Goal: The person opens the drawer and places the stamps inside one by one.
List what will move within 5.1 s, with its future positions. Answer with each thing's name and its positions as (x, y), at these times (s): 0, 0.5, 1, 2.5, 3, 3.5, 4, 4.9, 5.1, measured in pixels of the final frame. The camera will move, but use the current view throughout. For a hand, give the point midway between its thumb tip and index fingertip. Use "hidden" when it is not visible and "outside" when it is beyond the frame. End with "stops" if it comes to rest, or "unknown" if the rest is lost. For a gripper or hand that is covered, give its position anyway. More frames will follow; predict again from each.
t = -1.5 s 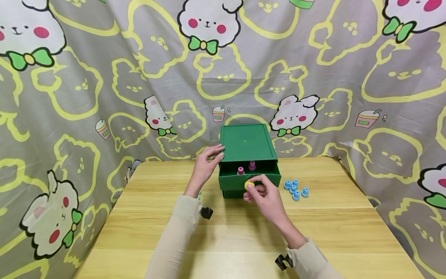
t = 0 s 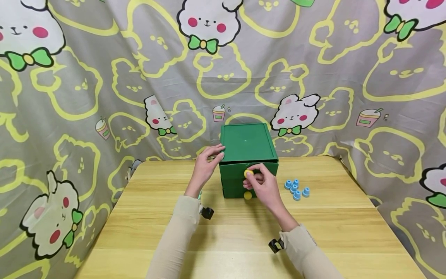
right hand: (247, 173) (247, 171) (247, 170) (247, 170) (257, 177) (251, 185) stops

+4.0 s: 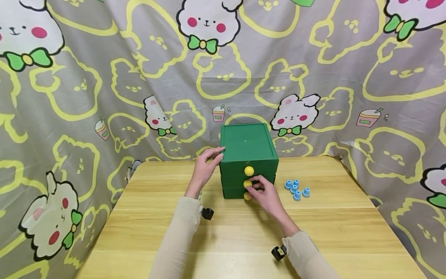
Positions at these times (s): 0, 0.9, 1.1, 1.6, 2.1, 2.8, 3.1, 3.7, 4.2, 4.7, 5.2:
green middle drawer with yellow knob: (248, 183) (248, 183) (248, 183) (248, 184) (248, 186) (249, 188) (249, 189) (249, 191) (250, 194) (251, 196) (251, 198)
right hand: (248, 186) (248, 185) (248, 186) (248, 187) (248, 190) (249, 194) (249, 195) (250, 201) (250, 206) (250, 211) (251, 216)

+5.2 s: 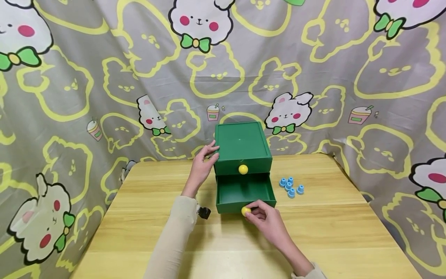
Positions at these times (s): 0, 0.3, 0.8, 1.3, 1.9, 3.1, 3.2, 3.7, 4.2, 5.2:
right hand: (245, 214) (246, 216) (246, 221) (246, 226) stops

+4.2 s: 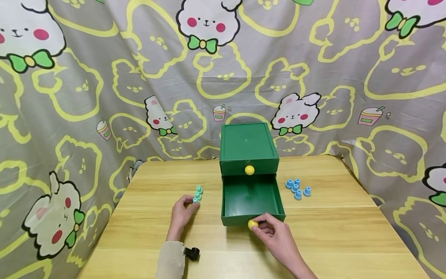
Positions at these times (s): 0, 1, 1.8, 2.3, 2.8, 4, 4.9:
mint green stamp: (196, 201) (199, 193) (218, 184) (237, 186) (255, 190) (264, 198) (264, 202)
left hand: (197, 203) (201, 194) (221, 186) (240, 188) (258, 193) (267, 200) (267, 202)

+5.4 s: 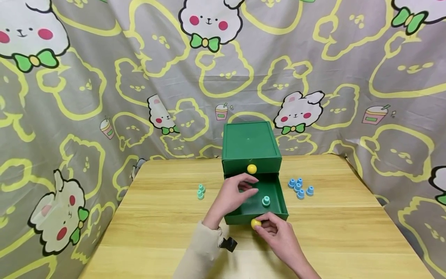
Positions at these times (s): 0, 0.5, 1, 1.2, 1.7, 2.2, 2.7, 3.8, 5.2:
mint green stamp: (201, 195) (201, 195) (201, 195) (201, 195) (201, 194) (200, 192) (203, 185) (238, 181) (256, 194)
left hand: (259, 187) (216, 173) (199, 189) (200, 192) (201, 194) (201, 193) (205, 185) (242, 180) (259, 193)

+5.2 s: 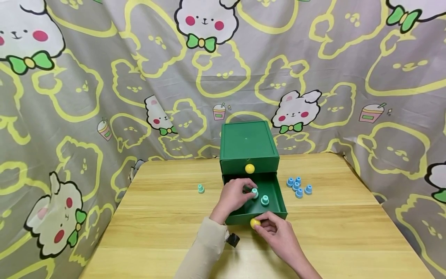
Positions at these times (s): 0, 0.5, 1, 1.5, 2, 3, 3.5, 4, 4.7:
left hand: (257, 193) (257, 194) (256, 188) (227, 168) (201, 168) (202, 187) (203, 190) (204, 189) (207, 184)

